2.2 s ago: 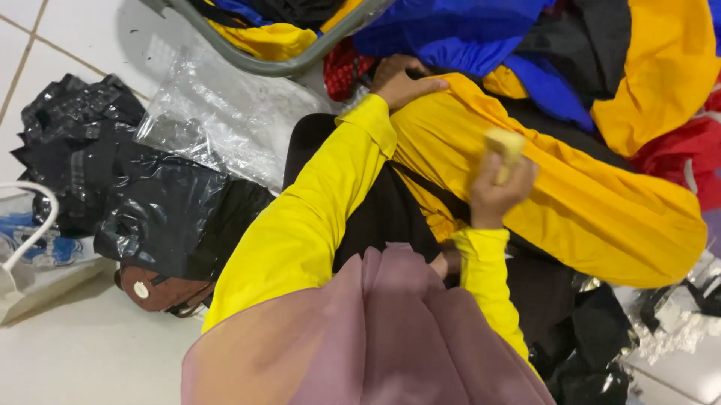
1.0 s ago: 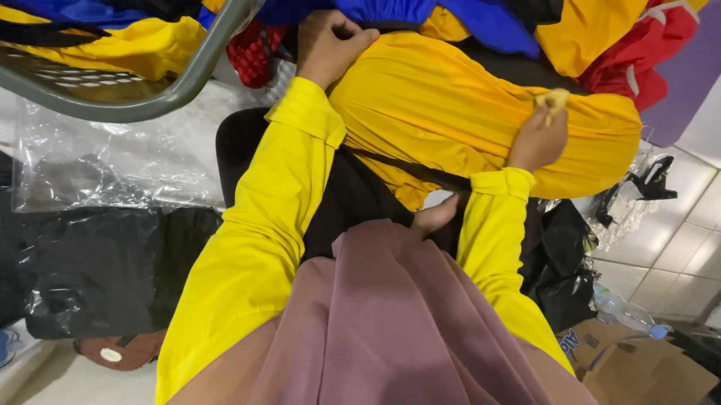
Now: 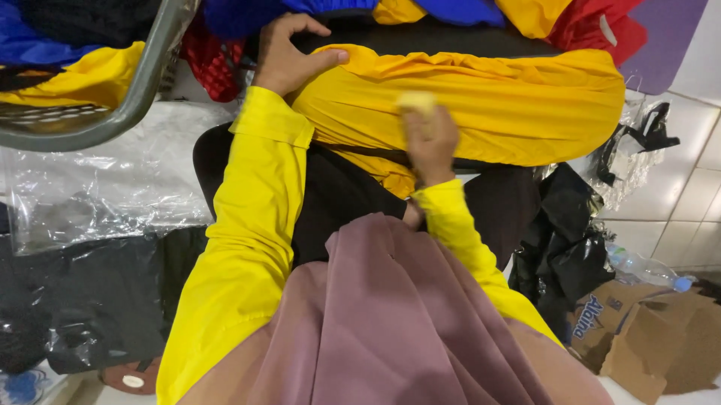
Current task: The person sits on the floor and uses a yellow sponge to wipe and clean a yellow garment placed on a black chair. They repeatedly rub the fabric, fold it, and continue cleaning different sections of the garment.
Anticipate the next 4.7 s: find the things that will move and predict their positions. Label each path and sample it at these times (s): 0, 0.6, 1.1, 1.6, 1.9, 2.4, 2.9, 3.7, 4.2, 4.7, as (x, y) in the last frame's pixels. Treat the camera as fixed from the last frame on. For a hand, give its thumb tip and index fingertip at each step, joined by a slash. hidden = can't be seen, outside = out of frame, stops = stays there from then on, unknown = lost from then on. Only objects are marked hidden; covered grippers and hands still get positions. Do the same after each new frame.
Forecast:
yellow sponge: (417, 106) (535, 124) (545, 128) (493, 104) (516, 104) hidden hidden (599, 158) (659, 140) (658, 101)
yellow fabric cover with dark trim: (462, 108) (469, 106) (495, 107) (493, 114) (495, 111) (535, 114) (536, 105) (599, 125) (592, 131) (608, 94)
left hand: (343, 53)/(326, 38) (335, 56)/(323, 40) (309, 69)/(307, 58) (305, 69)/(297, 75) (293, 85)/(290, 90) (354, 124)/(349, 136) (467, 97)/(453, 90) (598, 108)/(622, 113) (559, 158)/(554, 133) (532, 106)/(563, 99)
right hand: (410, 114)/(418, 109) (523, 123)/(526, 123) (537, 130)/(544, 140) (493, 112)/(497, 106) (511, 111)/(513, 115) (495, 123)/(500, 123) (489, 133)/(492, 139) (616, 164)/(600, 141) (672, 150)/(651, 124) (711, 105)/(710, 100)

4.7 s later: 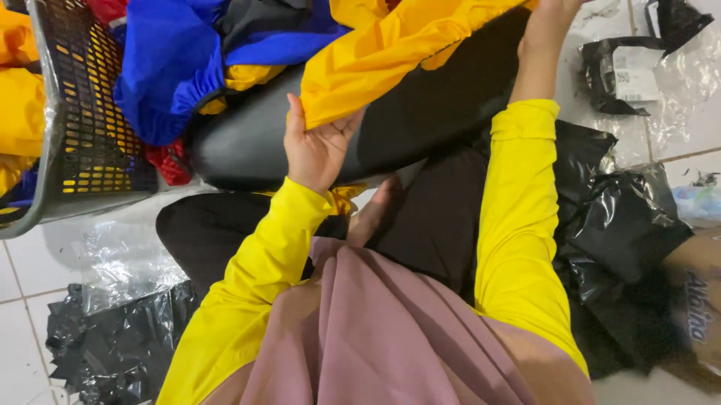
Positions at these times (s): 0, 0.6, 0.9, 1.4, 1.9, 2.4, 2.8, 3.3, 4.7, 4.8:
yellow sponge: (546, 11) outside outside (457, 1) (499, 2) (486, 99) (450, 127) (520, 63) (407, 117) (391, 116)
yellow fabric cover with dark trim: (400, 47) (405, 51) (419, 48) (384, 77) (308, 73) (314, 148) (351, 103) (314, 67) (327, 94) (327, 94)
left hand: (291, 98)/(331, 77) (292, 99)/(323, 82) (324, 98)/(349, 85) (296, 115)/(318, 103) (233, 137)/(226, 123) (218, 148)/(183, 160) (242, 172)/(231, 165) (127, 103)/(136, 112) (388, 177)/(397, 139) (388, 177)/(395, 141)
right hand: outside outside outside outside/(462, 20) (498, 7)/outside (494, 113)/(523, 124) (453, 131)/(471, 115) (506, 88)/(523, 62) (404, 123)/(417, 117) (389, 123)/(403, 121)

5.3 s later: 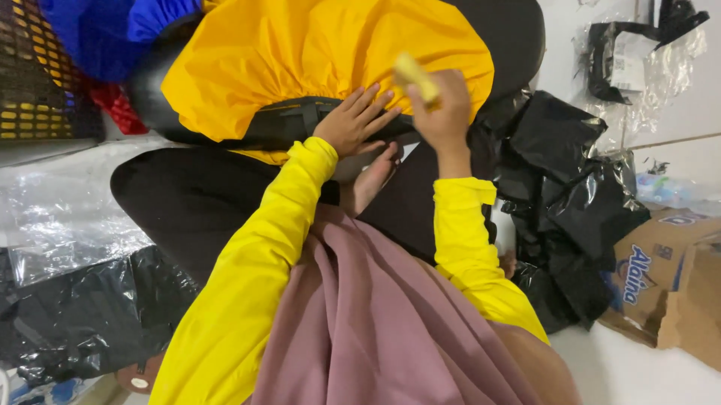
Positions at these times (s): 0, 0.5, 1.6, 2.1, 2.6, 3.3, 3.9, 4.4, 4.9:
yellow sponge: (416, 79) (504, 83) (460, 22) (465, 5) (464, 26) (312, 62) (328, 60) (303, 58) (308, 15)
yellow fabric cover with dark trim: (327, 54) (328, 58) (325, 55) (326, 49) (328, 54) (317, 49) (283, 47) (264, 42) (303, 48)
left hand: (386, 147)/(400, 109) (386, 146)/(397, 108) (387, 142)/(396, 107) (389, 141)/(397, 107) (384, 139)/(397, 111) (304, 90)/(310, 92) (179, 70)/(180, 57) (255, 78)/(237, 36) (275, 96)/(229, 25)
right hand: (423, 85)/(433, 82) (498, 94)/(515, 82) (450, 27)/(467, 16) (453, 11)/outside (459, 25)/(474, 16) (309, 64)/(319, 45) (325, 63)/(335, 48) (298, 66)/(301, 53) (305, 24)/(314, 11)

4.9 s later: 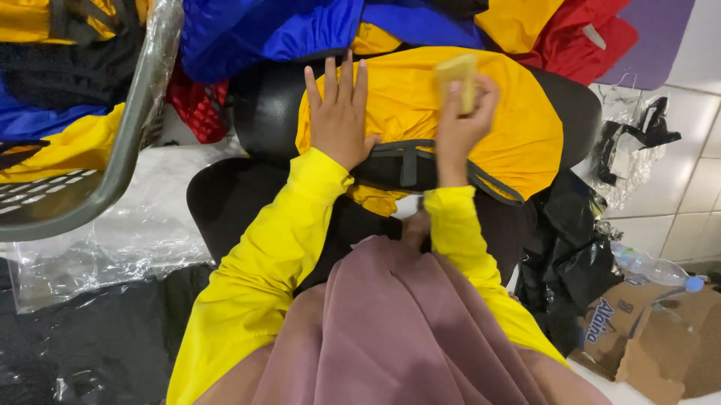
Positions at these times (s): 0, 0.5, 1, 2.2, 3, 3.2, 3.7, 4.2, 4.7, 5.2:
yellow sponge: (458, 81) (462, 66) (532, 117) (433, 129) (529, 156) (564, 205) (580, 214) outside (493, 150) (513, 163)
yellow fabric cover with dark trim: (434, 104) (426, 105) (432, 111) (442, 108) (445, 116) (445, 119) (461, 120) (699, 187) (455, 86) (481, 85)
left hand: (382, 136)/(365, 62) (377, 143)/(353, 65) (379, 133)/(373, 70) (395, 157)/(396, 100) (395, 158)/(398, 104) (394, 162)/(409, 118) (419, 187)/(422, 147) (404, 148)/(413, 130) (343, 99)/(311, 46) (340, 125)/(334, 64)
right hand: (451, 88)/(466, 80) (447, 74)/(470, 60) (519, 116)/(548, 104) (444, 137)/(454, 118) (530, 165)/(542, 147) (579, 206)/(578, 205) (593, 184)/(603, 197) outside (489, 149)/(497, 144) (605, 141)/(616, 130)

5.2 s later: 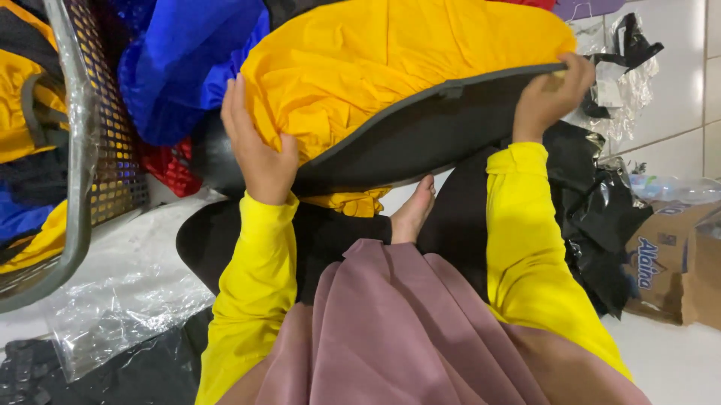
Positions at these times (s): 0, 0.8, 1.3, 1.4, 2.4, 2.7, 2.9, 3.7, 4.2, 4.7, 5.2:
yellow sponge: (464, 118) (505, 127) (567, 118) (570, 103) (507, 64) (425, 97) (448, 87) (484, 67) (455, 68) (462, 68) (333, 113)
yellow fabric cover with dark trim: (397, 56) (365, 87) (372, 86) (371, 87) (361, 90) (371, 91) (379, 91) (387, 116) (378, 110) (384, 108) (369, 109)
left hand: (275, 133)/(243, 81) (439, 163)/(456, 118) (439, 162)/(450, 118) (437, 161)/(448, 117) (439, 158)/(449, 113) (434, 145)/(428, 113) (427, 121)/(414, 108) (400, 152)/(388, 111) (388, 150)/(385, 110) (391, 143)/(397, 123) (330, 156)/(311, 90)
right hand: (555, 69)/(558, 53) (500, 89)/(494, 104) (602, 111)/(586, 107) (579, 104)/(594, 89) (505, 63)/(523, 45) (423, 102)/(420, 80) (443, 90)/(445, 67) (480, 66)/(498, 48) (450, 68)/(464, 48) (456, 68)/(468, 52) (335, 119)/(332, 98)

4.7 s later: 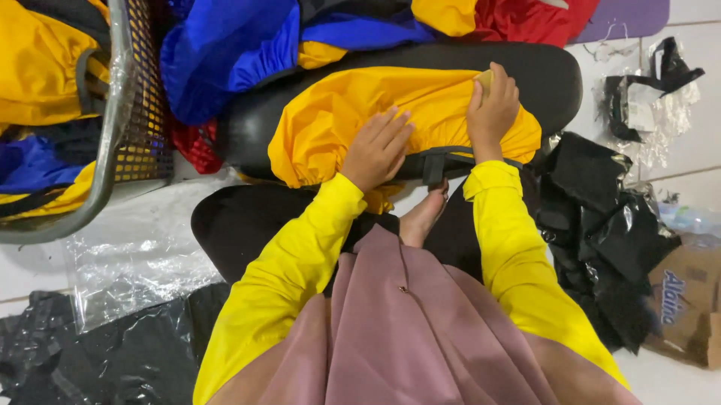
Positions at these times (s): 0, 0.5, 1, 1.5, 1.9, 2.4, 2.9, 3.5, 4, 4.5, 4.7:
yellow sponge: (484, 81) (354, 113) (326, 131) (415, 105) (484, 117) (499, 146) (517, 180) (414, 154) (490, 102) (493, 104) (547, 65)
yellow fabric cover with dark trim: (403, 113) (389, 112) (382, 113) (380, 115) (386, 111) (386, 124) (388, 124) (358, 124) (368, 129) stops
left hand: (407, 146)/(414, 126) (348, 154)/(336, 90) (333, 135)/(322, 82) (340, 152)/(318, 80) (340, 149)/(316, 79) (401, 156)/(412, 142) (419, 179)/(425, 146) (427, 230)/(423, 223) (432, 191)/(448, 156) (419, 151)/(420, 142) (417, 155)/(414, 145)
right hand: (478, 80)/(492, 65) (356, 120)/(354, 99) (323, 138)/(322, 120) (410, 100)/(422, 82) (474, 115)/(491, 103) (517, 151)/(517, 174) (517, 153)/(531, 154) (393, 155)/(402, 137) (477, 100)/(479, 70) (484, 111)/(481, 110) (538, 56)/(541, 56)

